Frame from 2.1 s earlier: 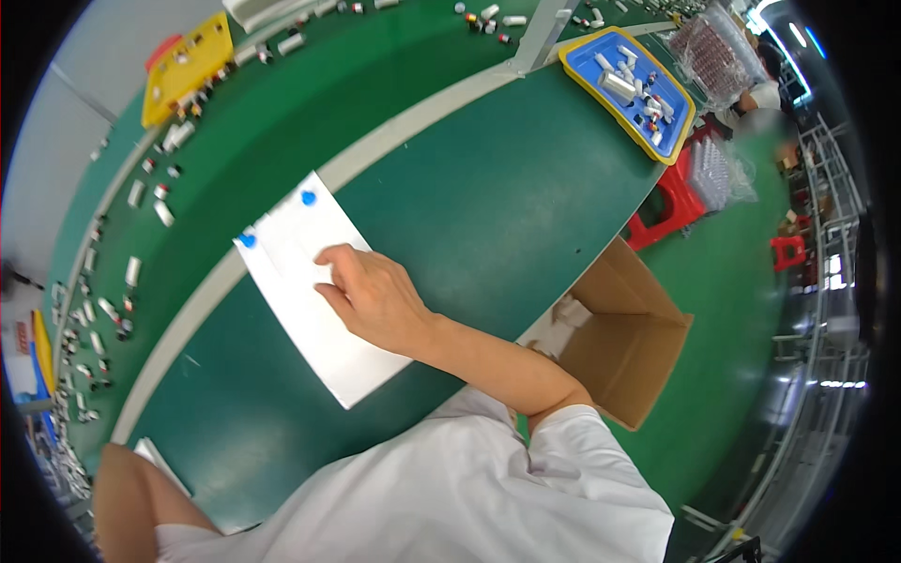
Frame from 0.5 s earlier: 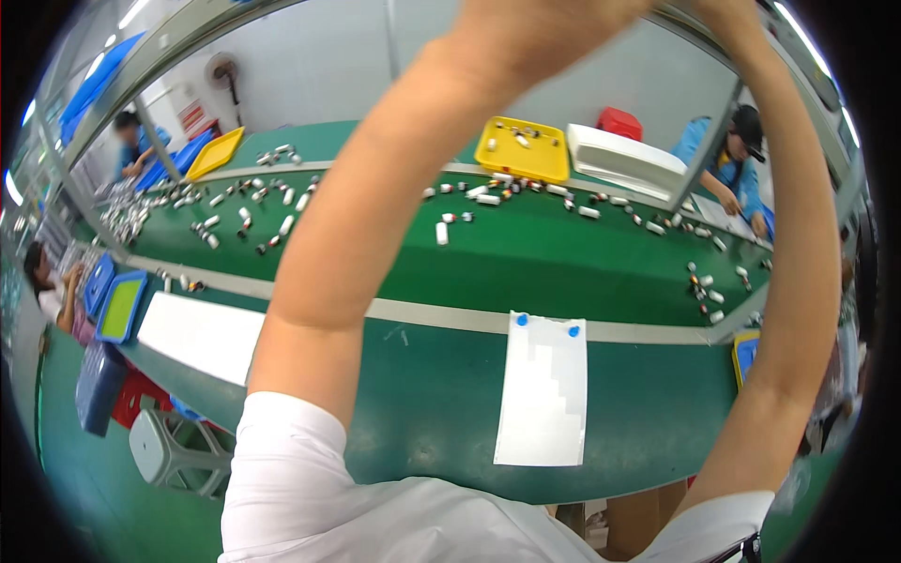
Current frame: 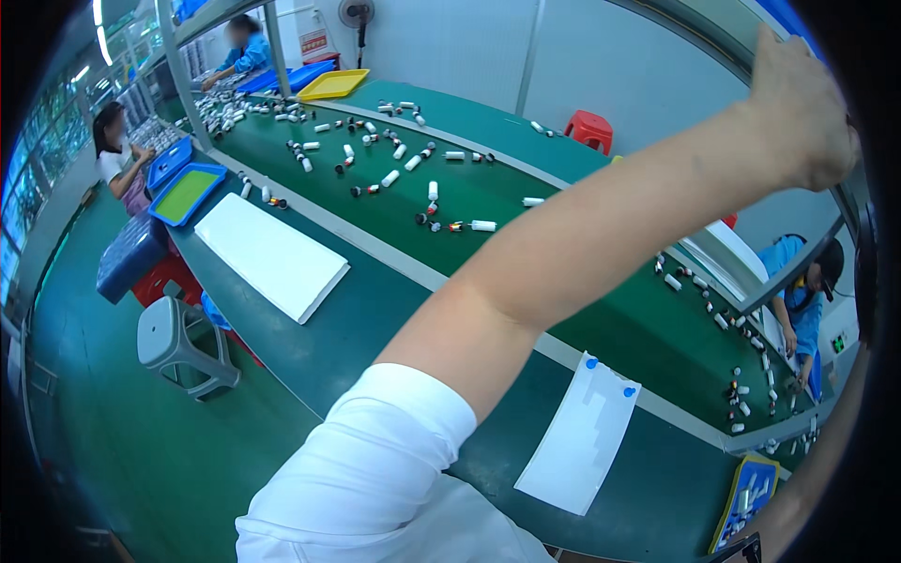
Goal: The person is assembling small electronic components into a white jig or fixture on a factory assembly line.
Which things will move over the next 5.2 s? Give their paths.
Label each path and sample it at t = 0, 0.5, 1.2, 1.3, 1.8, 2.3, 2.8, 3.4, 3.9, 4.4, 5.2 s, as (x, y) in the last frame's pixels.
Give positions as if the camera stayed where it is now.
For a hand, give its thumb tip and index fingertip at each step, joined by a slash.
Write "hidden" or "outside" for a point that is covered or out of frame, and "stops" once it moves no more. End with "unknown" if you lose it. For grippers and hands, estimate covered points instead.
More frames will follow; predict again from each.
white cylindrical battery with wired parts: hidden hidden (270, 186) (270, 186) (270, 186) (287, 184) (367, 174) (394, 160) stops
white cylindrical battery with wired parts: hidden hidden hidden hidden hidden hidden (303, 163) (303, 163) (296, 167) (457, 177) (611, 341)

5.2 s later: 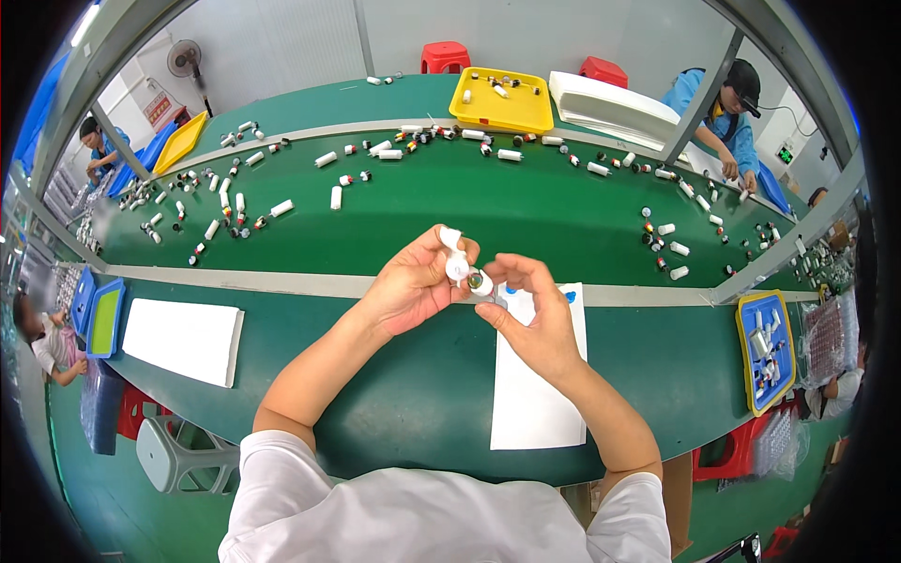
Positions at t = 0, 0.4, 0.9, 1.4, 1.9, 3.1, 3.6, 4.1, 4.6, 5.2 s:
white cylindrical battery with wired parts: (458, 266) (497, 283) (504, 267) (381, 199) stops
white cylindrical battery with wired parts: (679, 272) (679, 272) (679, 272) (679, 272) (679, 272) (660, 280) (663, 311) (652, 321) (648, 290) (658, 302)
small white tape strip: hidden hidden hidden hidden hidden hidden (677, 273) (661, 291) (661, 317) hidden
left hand: (453, 255)/(459, 244) (491, 261)/(508, 262) (509, 248)/(524, 242) (532, 309)/(549, 270) (557, 336)/(576, 281) (577, 308)/(600, 282) (641, 321)/(647, 319) (630, 320)/(635, 311) (640, 335)/(651, 320) (650, 327)/(653, 322)
right hand: (488, 298)/(502, 264) (547, 303)/(556, 301) (551, 328)/(560, 310) (585, 372)/(585, 360) (567, 335)/(566, 319) (664, 286)/(666, 261) (655, 319)/(676, 287) (649, 330)/(662, 300) (664, 325)/(666, 329) (644, 331)/(648, 332)

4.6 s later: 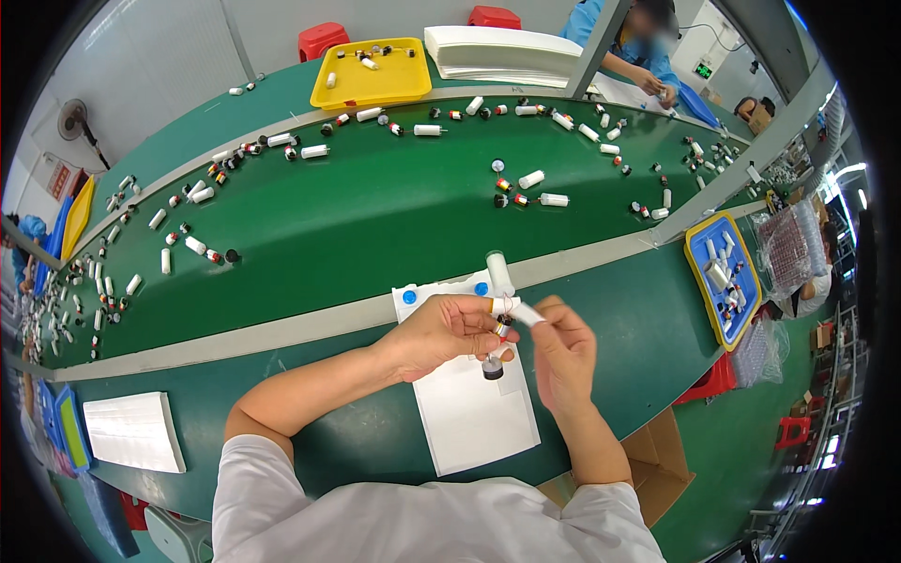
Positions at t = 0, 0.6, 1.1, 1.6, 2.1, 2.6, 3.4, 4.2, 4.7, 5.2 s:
white cylindrical battery with wired parts: (500, 277) (524, 288) (381, 174) stops
white cylindrical battery with wired parts: (553, 200) (553, 200) (553, 200) (553, 200) (556, 272) (574, 305) (590, 293) (582, 269) (507, 227) (441, 194)
small white tape strip: hidden hidden hidden (567, 177) (557, 217) (576, 268) (598, 248) hidden hidden hidden
left hand: (500, 343)/(519, 314) (515, 329)/(518, 320) (465, 321)/(477, 235) (480, 352)/(506, 277) (508, 288)/(527, 268) (535, 299)/(542, 281) (561, 307)/(571, 302) (573, 303)/(582, 285) (464, 221)/(473, 179) (501, 196)/(511, 182)
right hand: (534, 325)/(537, 329) (512, 330)/(520, 329) (489, 347)/(490, 339) (560, 225)/(567, 197) (549, 279)/(564, 232) (560, 312)/(577, 284) (579, 300)/(597, 269) (577, 297)/(579, 300) (533, 313)/(531, 289) (565, 293)/(570, 288)

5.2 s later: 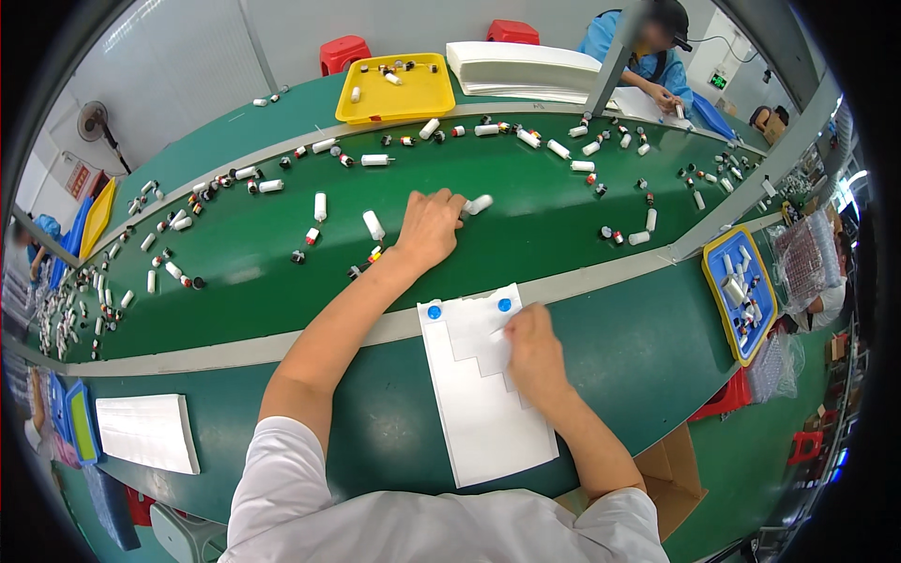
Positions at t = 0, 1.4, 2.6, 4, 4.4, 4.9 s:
white cylindrical battery with wired parts: (477, 205) (590, 273) (610, 311) (467, 193) stops
white cylindrical battery with wired parts: (639, 236) (639, 236) (639, 236) (593, 268) (607, 287) (583, 244)
small white tape strip: hidden hidden hidden (578, 223) (578, 247) (611, 231)
left hand: (449, 223)/(460, 208) (556, 328)/(573, 306) (576, 320)/(589, 306) (551, 288)/(561, 250) (555, 297)/(556, 275) (581, 300)/(588, 281)
right hand: (511, 332)/(516, 327) (594, 317)/(617, 299) (569, 320)/(570, 310) (586, 279)/(591, 228) (595, 297)/(593, 257) (608, 266)/(616, 246)

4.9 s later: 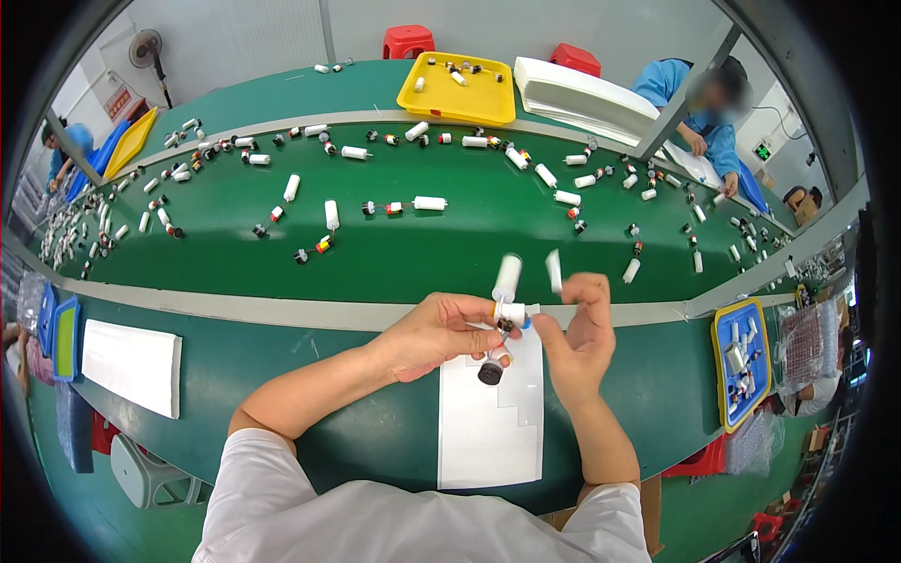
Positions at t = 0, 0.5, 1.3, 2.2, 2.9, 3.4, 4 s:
white cylindrical battery with wired parts: (507, 279) (505, 264) (406, 208) stops
white cylindrical battery with wired parts: (567, 197) (567, 197) (513, 237) (575, 286) (519, 222) (530, 234) (567, 257)
small white tape strip: (555, 272) (509, 321) hidden hidden hidden hidden hidden
left hand: (500, 340)/(518, 321) (499, 335)/(521, 306) (475, 272)/(481, 228) (531, 305)/(534, 287) (536, 287)/(543, 260) (539, 292)/(548, 267) (567, 313)/(584, 291)
right hand: (541, 310)/(555, 290) (513, 324)/(520, 326) (512, 253)/(507, 237) (592, 277)/(575, 272) (522, 331)/(522, 324) (546, 376)/(551, 367) (594, 297)/(587, 301)

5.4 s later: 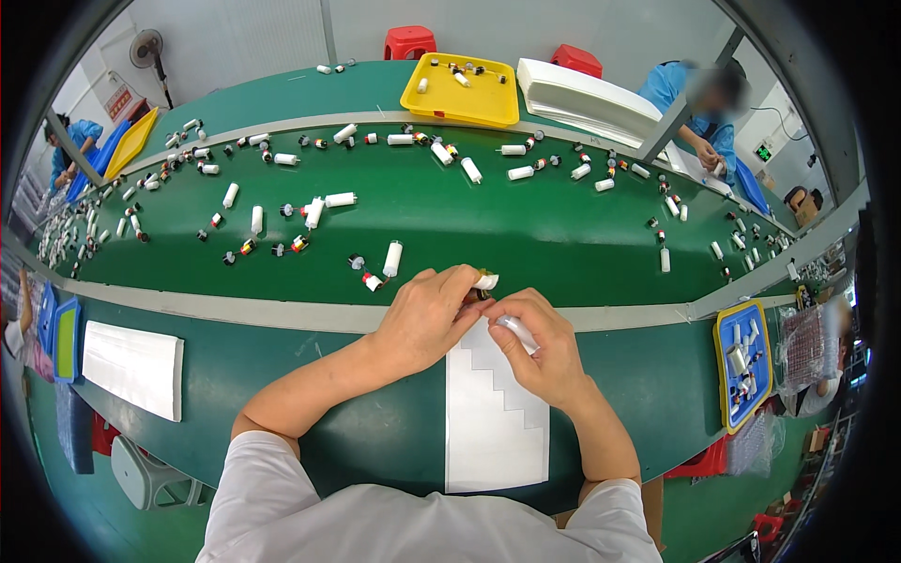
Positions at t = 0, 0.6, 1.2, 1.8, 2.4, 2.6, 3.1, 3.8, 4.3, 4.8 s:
white cylindrical battery with wired parts: (515, 331) (498, 251) (487, 258) (492, 304) (413, 198) stops
white cylindrical battery with wired parts: (664, 259) (664, 259) (664, 259) (664, 259) (627, 246) (558, 272) (601, 293) (608, 300) (583, 226) (586, 225)
left hand: (476, 304)/(482, 284) (494, 318)/(506, 300) (508, 307)/(512, 292) (527, 318)/(535, 303) (481, 266)/(488, 225) (521, 294)/(535, 261) (545, 317)/(557, 277) (561, 302)/(571, 277) (567, 276)/(579, 264) (578, 280)/(583, 260)
right hand: (495, 327)/(498, 311) (499, 341)/(497, 335) (504, 386)/(508, 380) (528, 317)/(542, 318) (620, 258)/(628, 251) (557, 290)/(569, 284) (582, 307)/(596, 283) (593, 311)/(600, 287) (535, 332)/(533, 323) (541, 339)/(539, 329)

